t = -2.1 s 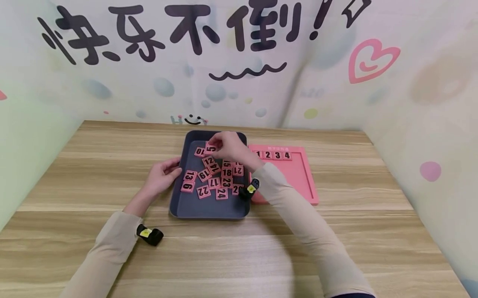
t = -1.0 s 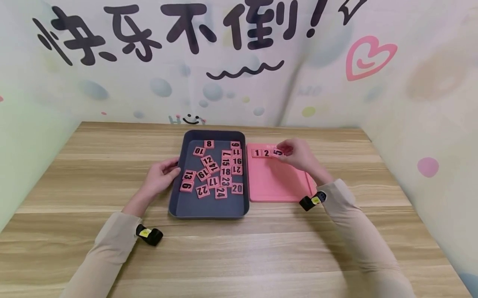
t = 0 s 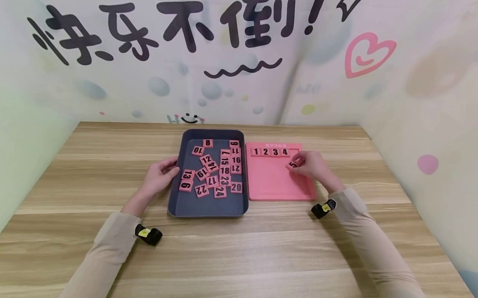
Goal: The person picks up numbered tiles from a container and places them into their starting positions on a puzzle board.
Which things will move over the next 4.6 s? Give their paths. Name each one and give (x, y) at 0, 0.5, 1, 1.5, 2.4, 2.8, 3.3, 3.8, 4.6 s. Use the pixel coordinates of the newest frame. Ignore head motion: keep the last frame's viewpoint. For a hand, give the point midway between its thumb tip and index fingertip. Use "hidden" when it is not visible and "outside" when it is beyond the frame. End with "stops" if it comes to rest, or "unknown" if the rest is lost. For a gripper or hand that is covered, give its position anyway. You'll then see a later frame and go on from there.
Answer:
pink number 5 tile: (293, 166) (294, 164) (295, 164) (296, 157) (294, 152) stops
right hand: (290, 166) (290, 168) (294, 166) (296, 159) (296, 154) (295, 152) (268, 139) (231, 138) (222, 140)

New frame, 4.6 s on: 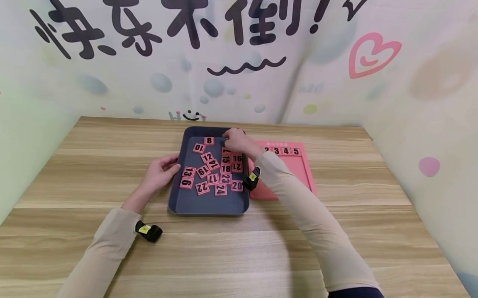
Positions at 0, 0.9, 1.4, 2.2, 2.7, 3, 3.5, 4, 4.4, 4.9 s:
pink number 6 tile: hidden (221, 142) (220, 142) (223, 135) (243, 138) (257, 146) (262, 160) (260, 159) stops
right hand: (224, 138) (221, 138) (217, 145) (221, 138) (239, 140) (253, 148) (259, 164) (260, 164) (261, 163) (259, 161)

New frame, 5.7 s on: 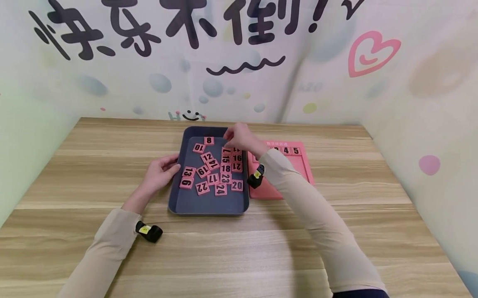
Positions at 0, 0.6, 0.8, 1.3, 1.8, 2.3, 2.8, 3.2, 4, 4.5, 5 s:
pink number 7 tile: (226, 151) (226, 150) (225, 150) (224, 149) (228, 143) (251, 145) (269, 154) (272, 160) (268, 158) stops
right hand: (224, 143) (225, 149) (226, 149) (224, 149) (228, 144) (250, 147) (269, 158) (274, 165) (271, 163) (254, 142) (224, 136)

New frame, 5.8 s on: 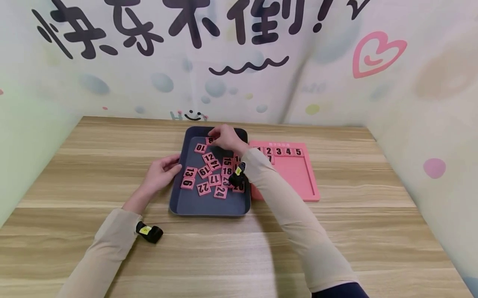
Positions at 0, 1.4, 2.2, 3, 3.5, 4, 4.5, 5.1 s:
pink number 8 tile: (211, 140) (216, 140) (245, 141) (282, 158) stops
right hand: (208, 139) (216, 140) (245, 142) (282, 160) (282, 161) (281, 160) (266, 150) (237, 150)

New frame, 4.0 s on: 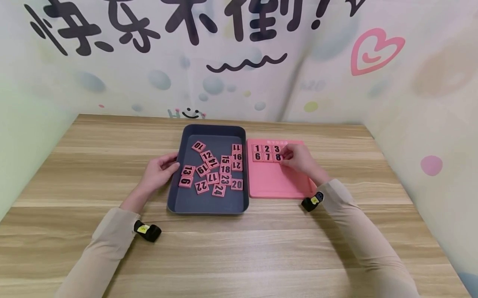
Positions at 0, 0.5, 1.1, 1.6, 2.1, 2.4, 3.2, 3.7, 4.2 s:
pink number 9 tile: (185, 181) (185, 181) (185, 181) (185, 181) (185, 181) (185, 181) (184, 182) (188, 175) (204, 160)
right hand: (280, 158) (264, 148) (235, 149) (213, 154) (195, 163) (187, 174) (185, 183) (189, 176) (205, 162)

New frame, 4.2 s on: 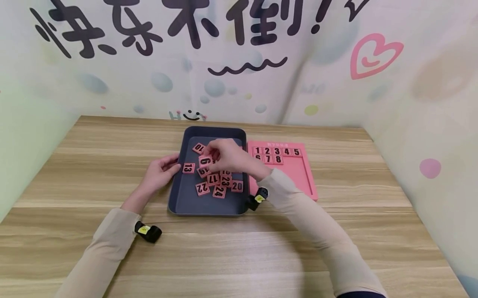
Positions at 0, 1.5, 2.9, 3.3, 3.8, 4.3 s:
pink number 9 tile: (205, 161) (291, 163) (288, 158) stops
right hand: (206, 163) (289, 165) (290, 166) (289, 163) (259, 153) (229, 150)

